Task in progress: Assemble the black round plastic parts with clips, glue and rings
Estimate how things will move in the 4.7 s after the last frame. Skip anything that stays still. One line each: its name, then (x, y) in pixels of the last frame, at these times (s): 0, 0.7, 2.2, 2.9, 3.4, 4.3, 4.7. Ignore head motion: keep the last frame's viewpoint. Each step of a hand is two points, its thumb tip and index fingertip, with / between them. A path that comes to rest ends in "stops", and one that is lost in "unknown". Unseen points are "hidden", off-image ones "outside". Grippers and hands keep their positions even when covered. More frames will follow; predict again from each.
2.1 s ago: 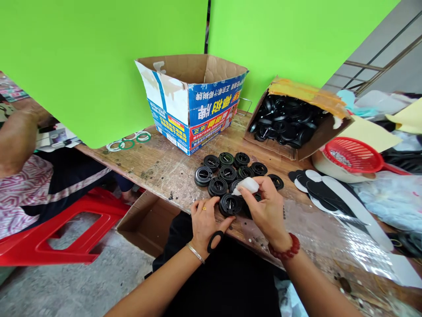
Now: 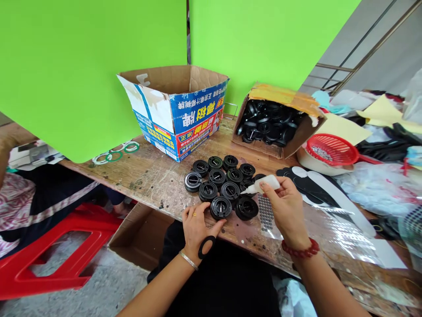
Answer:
small white glue bottle: (265, 185) (254, 180) (268, 183) (295, 180) (295, 178) (275, 165) (278, 174)
right hand: (259, 182)/(265, 181) (249, 180)/(255, 180) (267, 179)/(270, 181) (293, 175)/(296, 179) (291, 175)/(298, 179) (270, 164)/(277, 167) (274, 172)/(281, 174)

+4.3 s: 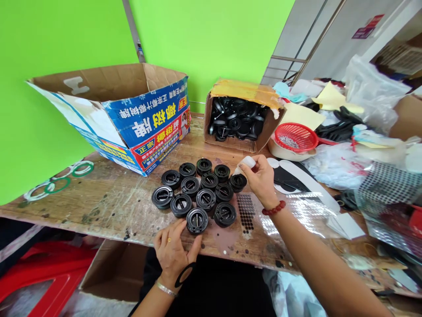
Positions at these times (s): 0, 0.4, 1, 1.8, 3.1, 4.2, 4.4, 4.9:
small white glue bottle: (246, 165) (250, 173) (266, 177) (245, 175) (232, 182) (231, 167) (228, 164) (225, 163)
right hand: (241, 164)/(248, 166) (245, 173)/(252, 174) (262, 174)/(268, 176) (242, 172)/(248, 174) (226, 182)/(233, 182) (226, 165)/(233, 166) (222, 163)/(230, 164) (220, 163)/(226, 164)

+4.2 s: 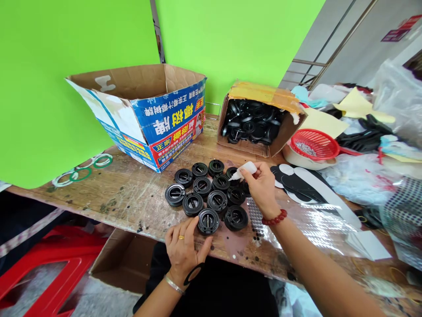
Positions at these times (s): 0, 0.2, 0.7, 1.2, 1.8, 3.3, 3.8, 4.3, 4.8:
small white glue bottle: (246, 170) (242, 167) (239, 166) (232, 174) (244, 163) (257, 162) (242, 157) (248, 167) (241, 152)
right hand: (240, 168)/(248, 169) (237, 166)/(244, 167) (234, 166)/(241, 167) (227, 174)/(234, 174) (241, 158)/(247, 160) (252, 160)/(257, 161) (239, 157)/(242, 156) (245, 165)/(249, 165) (237, 149)/(242, 151)

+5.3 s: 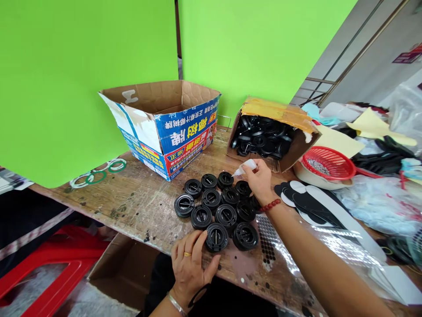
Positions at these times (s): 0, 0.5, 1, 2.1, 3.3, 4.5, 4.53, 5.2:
small white glue bottle: (247, 167) (236, 171) (239, 162) (226, 166) (224, 177) (229, 190) (229, 190) (226, 194)
right hand: (243, 165)/(247, 166) (233, 170)/(236, 170) (236, 159)/(240, 160) (222, 166)/(226, 166) (220, 172)/(224, 172) (224, 190)/(227, 188) (224, 192)/(227, 189) (220, 191)/(226, 189)

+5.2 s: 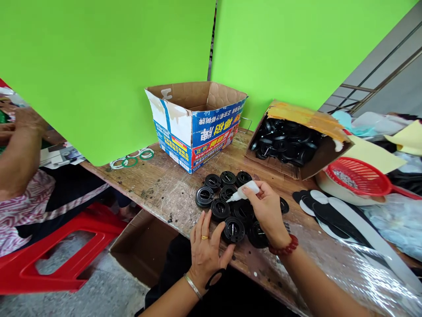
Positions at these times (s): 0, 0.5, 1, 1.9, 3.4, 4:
small white glue bottle: (247, 190) (243, 192) (228, 194) (226, 178) (240, 172) (233, 169)
left hand: (229, 241)/(223, 224) (229, 241)/(223, 224) (229, 241)/(224, 224) (204, 208)/(199, 189) stops
right hand: (243, 186)/(247, 186) (238, 191)/(242, 191) (224, 194)/(227, 194) (222, 176)/(227, 176) (236, 169)/(240, 169) (230, 166)/(234, 167)

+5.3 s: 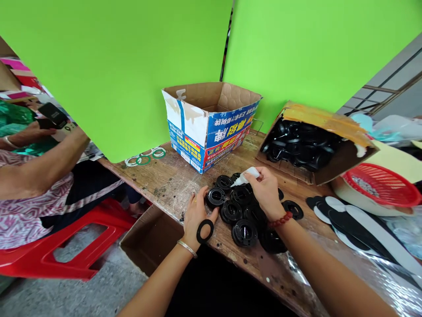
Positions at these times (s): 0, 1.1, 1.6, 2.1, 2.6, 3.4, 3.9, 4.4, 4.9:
small white glue bottle: (249, 175) outside outside outside outside outside stops
left hand: (214, 208)/(207, 188) (268, 233)/(266, 215) (314, 301)/(323, 298) outside/(365, 299) (331, 314)/(358, 305) outside/(359, 305) (328, 312)/(350, 303) outside/(348, 304) (319, 310)/(340, 300)
right hand: (244, 172)/(249, 173) outside outside outside outside outside outside outside outside

